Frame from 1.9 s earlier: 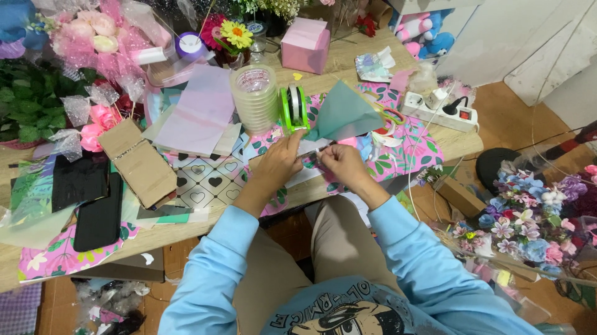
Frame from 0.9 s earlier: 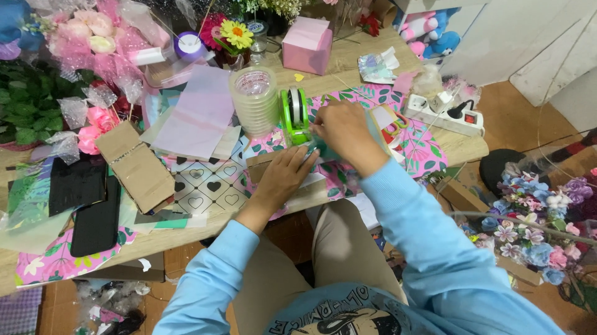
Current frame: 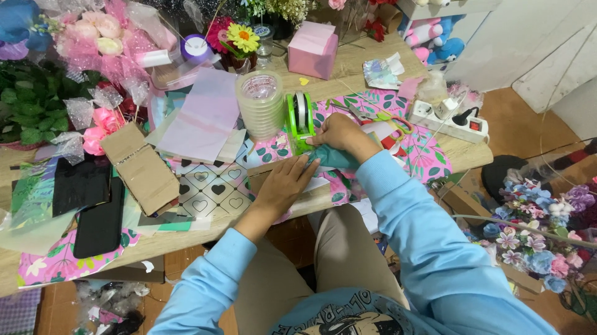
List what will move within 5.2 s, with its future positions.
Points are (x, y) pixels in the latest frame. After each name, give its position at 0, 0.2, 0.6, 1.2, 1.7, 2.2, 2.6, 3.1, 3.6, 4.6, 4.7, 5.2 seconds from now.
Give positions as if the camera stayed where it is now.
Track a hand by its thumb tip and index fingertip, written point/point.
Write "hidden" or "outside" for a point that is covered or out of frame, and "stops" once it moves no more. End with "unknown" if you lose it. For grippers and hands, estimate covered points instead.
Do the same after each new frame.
wrapped flower bouquet with cardboard base: (334, 159) (334, 159) (335, 159) (338, 169) (340, 174) (319, 123) (333, 147) (280, 169) (265, 195) (274, 173) (281, 174) (268, 188)
left hand: (305, 173)/(315, 164) (305, 172)/(316, 163) (310, 171)/(320, 161) (317, 182)/(322, 171) (318, 189)/(328, 177) (297, 185)/(280, 154) (311, 205)/(294, 175) (278, 215)/(273, 211) (232, 213)/(212, 205) (239, 197)/(228, 184) (241, 199)/(232, 184) (235, 197)/(259, 191)
right hand: (311, 142)/(318, 144) (310, 141)/(318, 143) (309, 141)/(318, 139) (313, 155)/(318, 149) (315, 163)/(317, 159) (321, 202)/(324, 203) (315, 191)/(316, 187) (334, 193)/(333, 187) (309, 133)/(309, 132) (327, 147)/(321, 158) (330, 152)/(326, 161) (336, 145)/(335, 141)

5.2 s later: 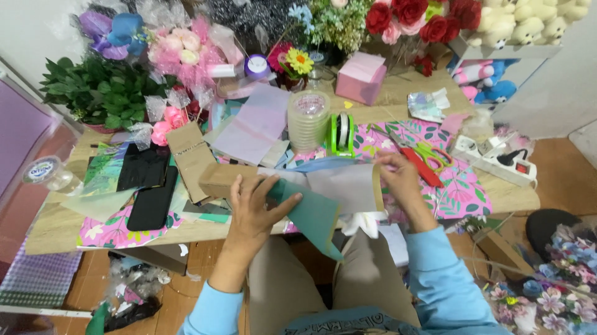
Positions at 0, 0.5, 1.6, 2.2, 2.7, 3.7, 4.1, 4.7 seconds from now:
left hand: (274, 194)/(298, 191) (278, 191)/(311, 199) (289, 194)/(318, 198) (287, 195)/(320, 199) (295, 199)/(321, 201) (277, 195)/(324, 199) (272, 197)/(324, 200) (278, 198)/(324, 201)
right hand: (373, 164)/(372, 160) (362, 200)/(358, 196) (365, 210)/(360, 208) (355, 214)/(353, 205) (357, 213)/(355, 203) (367, 215)/(365, 205) (362, 217)/(361, 206) (359, 217)/(359, 204)

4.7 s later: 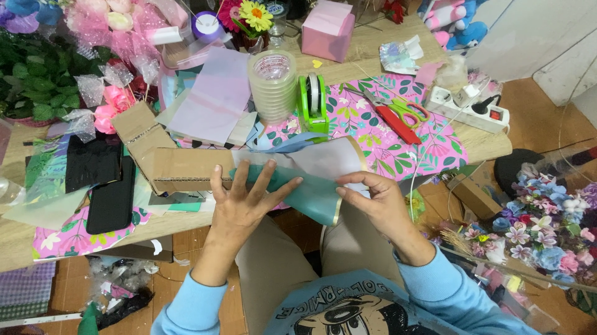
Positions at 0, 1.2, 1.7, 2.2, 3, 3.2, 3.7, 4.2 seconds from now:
wrapped flower bouquet with cardboard base: (282, 173) (287, 176) (290, 174) (295, 175) (310, 95) (318, 82) (326, 78) (334, 81)
left hand: (250, 182)/(300, 179) (283, 186)/(302, 183) (288, 182)/(310, 185) (268, 188)/(299, 183) (310, 140)/(284, 109) (314, 127)/(290, 104) (321, 123)/(304, 108) (323, 125)/(303, 106)
right hand: (339, 192)/(337, 178) (338, 178)/(349, 149) (343, 183)/(357, 147) (352, 176)/(363, 142) (313, 160)/(320, 136) (318, 146)/(326, 120) (318, 144)/(332, 114) (324, 139)/(338, 108)

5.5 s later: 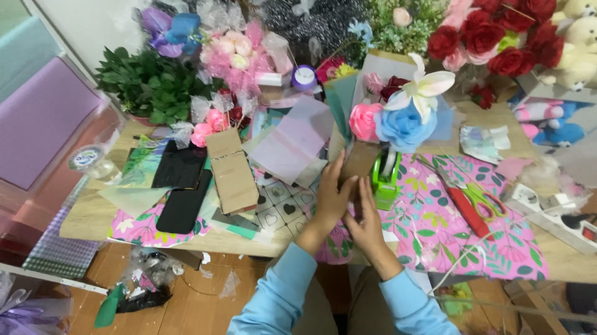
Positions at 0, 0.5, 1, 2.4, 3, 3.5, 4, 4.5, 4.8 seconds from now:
wrapped flower bouquet with cardboard base: (378, 126) (387, 124) (379, 130) (368, 137) (370, 134) (370, 134) (370, 126) stops
blue wrapping sheet with gold edge: hidden hidden hidden hidden hidden (276, 103) (243, 81) (323, 203) (338, 221)
left hand: (355, 178)/(342, 150) (284, 124)/(278, 117) (283, 130)/(278, 124) (286, 127)/(287, 125) (294, 122)/(288, 121) (265, 77)/(257, 82) (201, 78)/(222, 62) (273, 198)/(302, 178) (282, 208)/(319, 186)
right hand: (346, 211)/(362, 178) (348, 208)/(365, 180) (334, 194)/(344, 171) (341, 193)/(342, 174) (343, 193)/(343, 174) (343, 193)/(344, 175) (340, 192)/(357, 168) (365, 246)/(389, 205) (367, 237)/(372, 213)

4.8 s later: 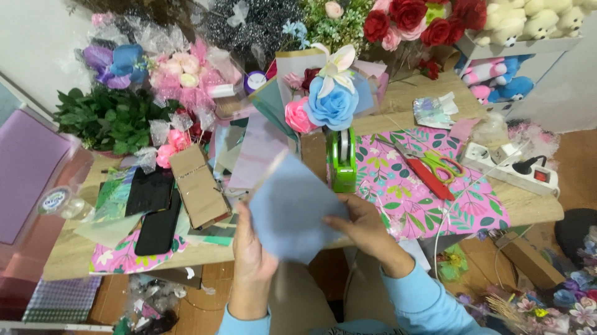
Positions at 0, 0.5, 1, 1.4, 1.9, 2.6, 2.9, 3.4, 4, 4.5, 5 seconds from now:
blue wrapping sheet with gold edge: (294, 209) (299, 213) (277, 215) (278, 216) (280, 217) (273, 205) (280, 206) (285, 201) (286, 198) (268, 184) (261, 183)
left hand: (234, 207)/(269, 181) (333, 243)/(298, 210) (313, 231)/(311, 210) (299, 228)/(300, 206) (312, 227)/(314, 209) (310, 218)/(314, 210) (315, 224)/(313, 208) (310, 221)/(315, 212) (319, 222)/(317, 212) (300, 211)/(297, 209) (297, 205)/(296, 205)
right hand: (326, 219)/(327, 196) (316, 240)/(303, 228) (315, 232)/(307, 220) (315, 235)/(306, 212) (319, 226)/(310, 208) (316, 241)/(307, 224) (321, 236)/(311, 217) (323, 224)/(325, 206) (327, 219)/(324, 205) (309, 211)/(307, 195) (302, 204)/(300, 198)

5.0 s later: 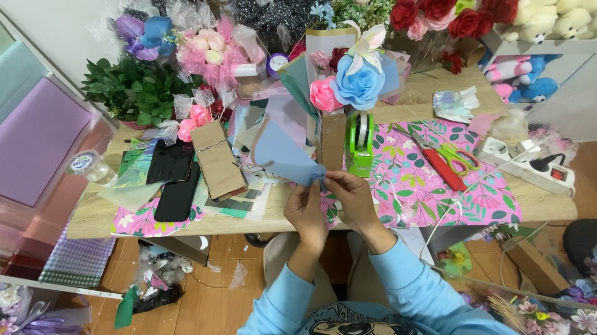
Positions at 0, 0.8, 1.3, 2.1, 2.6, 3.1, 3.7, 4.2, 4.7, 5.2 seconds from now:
wrapped flower bouquet with cardboard base: (340, 97) (340, 97) (347, 93) (345, 109) (358, 117) (361, 125) (361, 124) (368, 125) (358, 128) (362, 129)
blue wrapping sheet with gold edge: (285, 155) (273, 157) (262, 144) (269, 114) (276, 123) (290, 121) (291, 119) (297, 122) (306, 129) (293, 132)
left hand: (318, 180)/(316, 180) (314, 177)/(314, 181) (293, 163)/(291, 166) (301, 137)/(299, 141) (308, 143)/(308, 143) (321, 149)/(321, 145) (321, 152)/(324, 140) (325, 152)/(328, 143) (316, 160)/(321, 154) (318, 161)/(325, 148)
right hand: (323, 179)/(321, 173) (319, 181)/(314, 173) (328, 143)/(353, 118) (315, 151)/(347, 122) (328, 147)/(341, 153) (331, 156)/(341, 151) (331, 154)/(338, 144) (338, 155)/(340, 147) (338, 161)/(343, 147) (340, 159)/(345, 153)

